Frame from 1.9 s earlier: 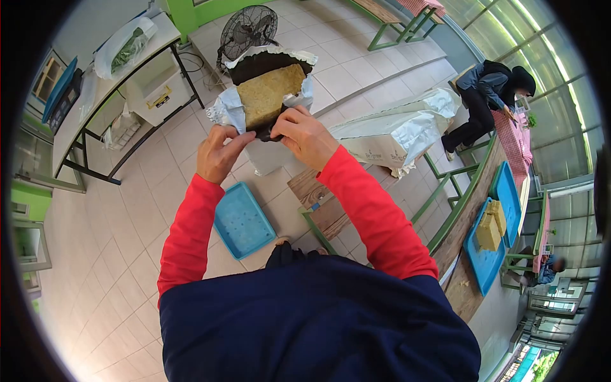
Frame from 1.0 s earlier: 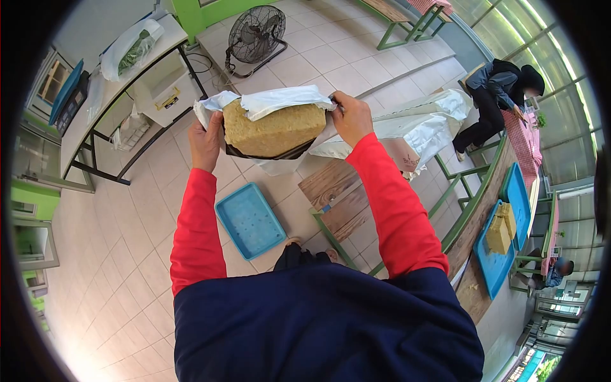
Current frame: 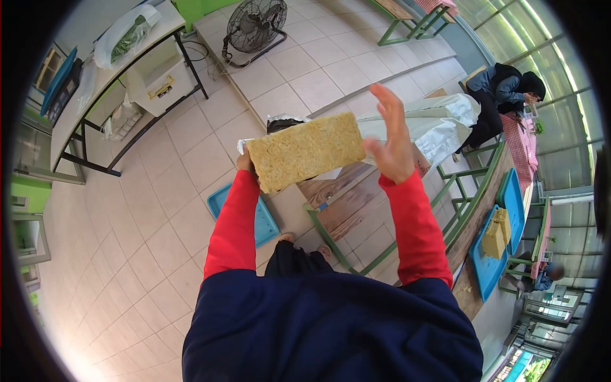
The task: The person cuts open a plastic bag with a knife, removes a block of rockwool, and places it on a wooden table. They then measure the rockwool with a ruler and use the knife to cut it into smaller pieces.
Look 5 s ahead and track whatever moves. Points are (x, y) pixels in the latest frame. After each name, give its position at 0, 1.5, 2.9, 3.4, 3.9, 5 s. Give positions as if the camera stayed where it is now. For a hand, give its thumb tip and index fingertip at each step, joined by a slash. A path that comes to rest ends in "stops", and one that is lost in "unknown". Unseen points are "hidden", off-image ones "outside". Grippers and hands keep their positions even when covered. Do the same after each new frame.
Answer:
long yellow rockwool slab: (305, 153) (249, 113) (431, 256) (449, 214) (428, 218) (432, 279)
white plastic wrapper with black lining: (282, 124) (290, 159) (363, 241) (373, 242) (344, 238) (386, 271)
white-handled knife: hidden hidden (436, 321) (443, 296) (441, 290) (450, 345)
metal ruler: (461, 283) (461, 283) (461, 283) (461, 283) (461, 283) (465, 345)
left hand: (248, 143)/(254, 150) (221, 190)/(238, 192) (321, 251)/(329, 230) (320, 292)/(319, 265) (300, 282)/(300, 251) (362, 291)/(365, 271)
right hand: (353, 139)/(378, 85) (283, 114)/(252, 34) (434, 326)/(439, 328) (428, 315)/(434, 313) (430, 300)/(435, 305) (439, 347)/(438, 347)

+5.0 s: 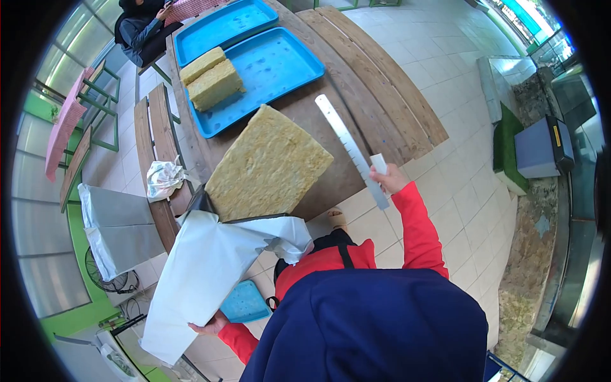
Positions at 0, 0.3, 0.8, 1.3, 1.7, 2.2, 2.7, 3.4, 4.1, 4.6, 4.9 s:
long yellow rockwool slab: (260, 177) (306, 150) (327, 144) (336, 135) (327, 132) (329, 133) (328, 138) (328, 137) (321, 143) (321, 142) (307, 144)
white plastic wrapper with black lining: (205, 272) (228, 242) (240, 219) (240, 205) (235, 207) (233, 210) (238, 206) (221, 212) (250, 212) (222, 217) (223, 218)
white-handled knife: (372, 153) (382, 117) (347, 86) (342, 79) hidden hidden hidden hidden hidden hidden hidden
metal ruler: (352, 150) (375, 126) (360, 96) (348, 88) stops
left hand: (188, 323)/(186, 307) (210, 293)/(211, 277) (206, 267)/(209, 254) (200, 250)/(207, 239) (214, 253)/(226, 251) (320, 198)/(347, 204) (294, 218)/(298, 225) (278, 124)/(264, 148) (230, 153)/(224, 156) (283, 165)/(266, 178) (322, 164)/(306, 178)
right hand: (369, 174)/(370, 173) (385, 146)/(387, 144) (381, 149)/(387, 131) (377, 124)/(378, 103) (343, 135)/(336, 118) (340, 131)/(335, 119) (341, 133)/(336, 121) (343, 132)/(339, 115) (341, 137)/(333, 125) (342, 134)/(333, 121) (325, 141)/(310, 134)

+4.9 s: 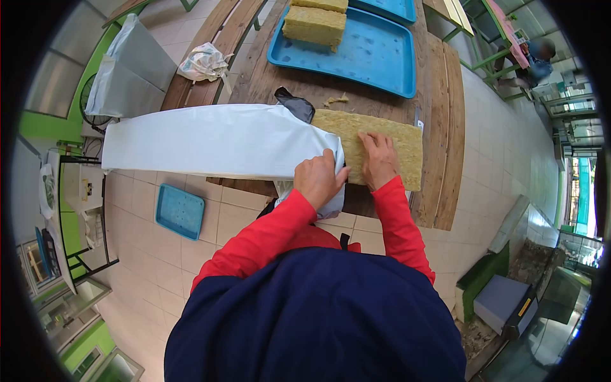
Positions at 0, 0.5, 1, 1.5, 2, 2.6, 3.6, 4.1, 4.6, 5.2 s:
long yellow rockwool slab: (351, 141) (319, 144) (319, 144) (319, 144) (337, 141) (325, 140) (320, 138) (313, 147) (315, 136) (321, 118)
white plastic wrapper with black lining: (229, 141) (214, 142) (207, 141) (196, 140) (196, 143) (188, 149) (176, 141) (176, 139) (225, 146) (177, 137)
left hand: (350, 169)/(326, 168) (327, 163)/(316, 170) (297, 183)/(292, 194) (254, 194)/(255, 196) (256, 200)/(264, 188) (231, 196)/(235, 179) (278, 76)/(275, 86) (279, 73)/(277, 87) (251, 76)/(241, 78) (211, 89)/(206, 98)
right hand: (367, 152)/(362, 136) (299, 109)/(308, 104) (316, 79)/(321, 83) (304, 107)/(315, 83) (427, 143)/(447, 132) (423, 128)/(417, 119) (445, 196)/(425, 159) (362, 178)/(363, 164) (379, 173)/(388, 157) (398, 146)/(406, 133)

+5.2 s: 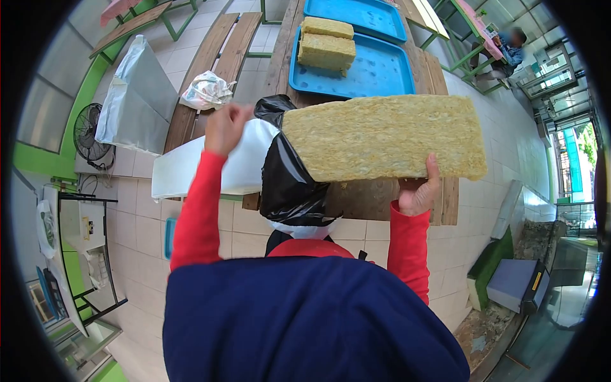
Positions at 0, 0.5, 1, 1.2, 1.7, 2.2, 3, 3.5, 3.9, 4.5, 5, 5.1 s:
long yellow rockwool slab: (358, 139) (359, 135) (384, 131) (397, 134) (381, 165) (381, 160) (373, 170) (369, 169) (359, 168) (338, 180) (344, 170) (340, 166)
white plastic wrapper with black lining: (243, 162) (238, 164) (245, 157) (255, 158) (244, 186) (241, 190) (219, 197) (215, 198) (217, 192) (176, 224) (130, 270) (142, 271)
left hand: (252, 115)/(244, 125) (313, 202)/(336, 210) (248, 195)/(253, 189) (221, 201)/(225, 196) (182, 232)/(186, 230) (216, 202)/(211, 203) (148, 204)/(144, 208) (174, 222)/(187, 214) (173, 217)/(182, 207) (146, 245)/(154, 235) (140, 296)/(143, 282) (145, 293)/(147, 278)
right hand: (432, 157)/(431, 146) (434, 151)/(434, 140) (486, 153)/(476, 135) (504, 153)/(490, 137) (488, 166)/(479, 158) (490, 160)/(480, 151) (507, 162)/(498, 160) (501, 169)/(486, 165) (460, 174)/(445, 168) (475, 166)/(466, 160) stops

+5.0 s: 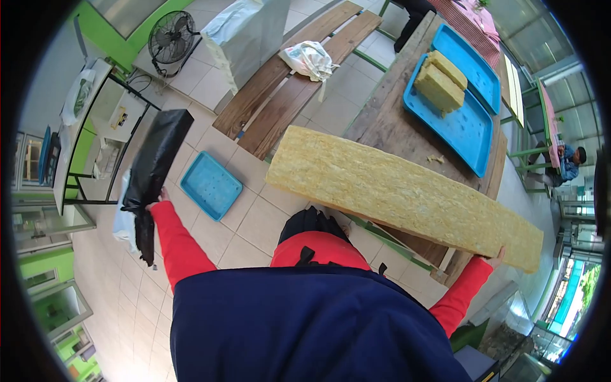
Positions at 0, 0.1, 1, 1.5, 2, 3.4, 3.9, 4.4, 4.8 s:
long yellow rockwool slab: (401, 194) (399, 189) (384, 198) (385, 190) (402, 184) (374, 172) (373, 167) (368, 164) (366, 163)
white plastic wrapper with black lining: (148, 177) (159, 185) (227, 116) (267, 163) stops
white-handled knife: hidden hidden hidden hidden hidden (450, 262) (447, 259) (474, 268) (495, 253)
metal ruler: (446, 260) (446, 260) (446, 260) (446, 260) (446, 260) (446, 260) (475, 205) (481, 259) (498, 244)
left hand: (144, 207)/(153, 195) (151, 206)/(159, 194) (206, 120)/(208, 132) (251, 132)/(264, 145) (215, 109)/(230, 108) (232, 104)/(235, 109) (227, 101)/(232, 105) (220, 96)/(226, 99) (221, 99)/(229, 101)
right hand: (505, 247)/(500, 238) (504, 246)/(499, 239) (490, 261)/(483, 255) (485, 261)/(477, 254) (468, 239)/(464, 234) (446, 264)/(450, 268) (440, 260)/(449, 267) (457, 275)/(457, 277) (469, 255)/(470, 254)

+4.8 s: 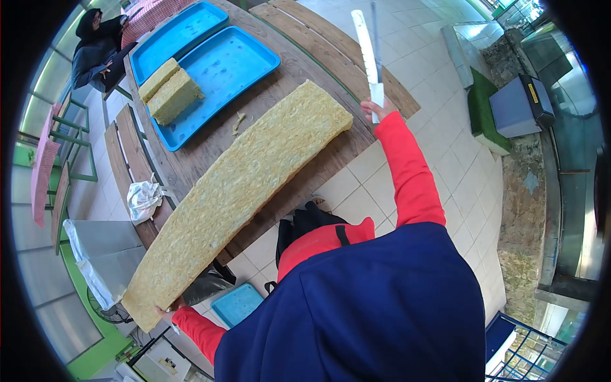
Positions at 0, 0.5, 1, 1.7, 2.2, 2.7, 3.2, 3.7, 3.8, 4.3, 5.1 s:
long yellow rockwool slab: (239, 183) (242, 180) (259, 172) (234, 201) (237, 193) (247, 183) (263, 166) (265, 165) (265, 165) (261, 164) (257, 172)
white-handled knife: (378, 65) (346, 65) (358, 74) (365, 65) (376, 69) (370, 69) (363, 68) (366, 72) (369, 72) (356, 65) (369, 68)
metal ruler: (368, 59) (336, 69) (349, 76) (356, 67) (368, 70) (360, 68) (354, 69) (358, 74) (360, 73) (346, 65) (361, 69)
left hand: (155, 306)/(159, 296) (159, 294)/(166, 288) (159, 293)/(166, 286) (170, 291)/(175, 280) (167, 280)/(171, 270) (166, 281)/(171, 271) (166, 283)/(171, 272) (170, 283)/(181, 274) (173, 283)/(186, 276) (188, 268)/(191, 267) (191, 263)/(191, 265)
right hand: (366, 103)/(367, 99) (350, 109)/(348, 105) (364, 113)/(360, 111) (374, 106)/(371, 104) (381, 106)/(380, 103) (373, 107)/(372, 104) (367, 105)/(364, 103) (371, 105)/(368, 103) (374, 103)/(371, 103) (367, 102)/(363, 100) (375, 105)/(372, 102)

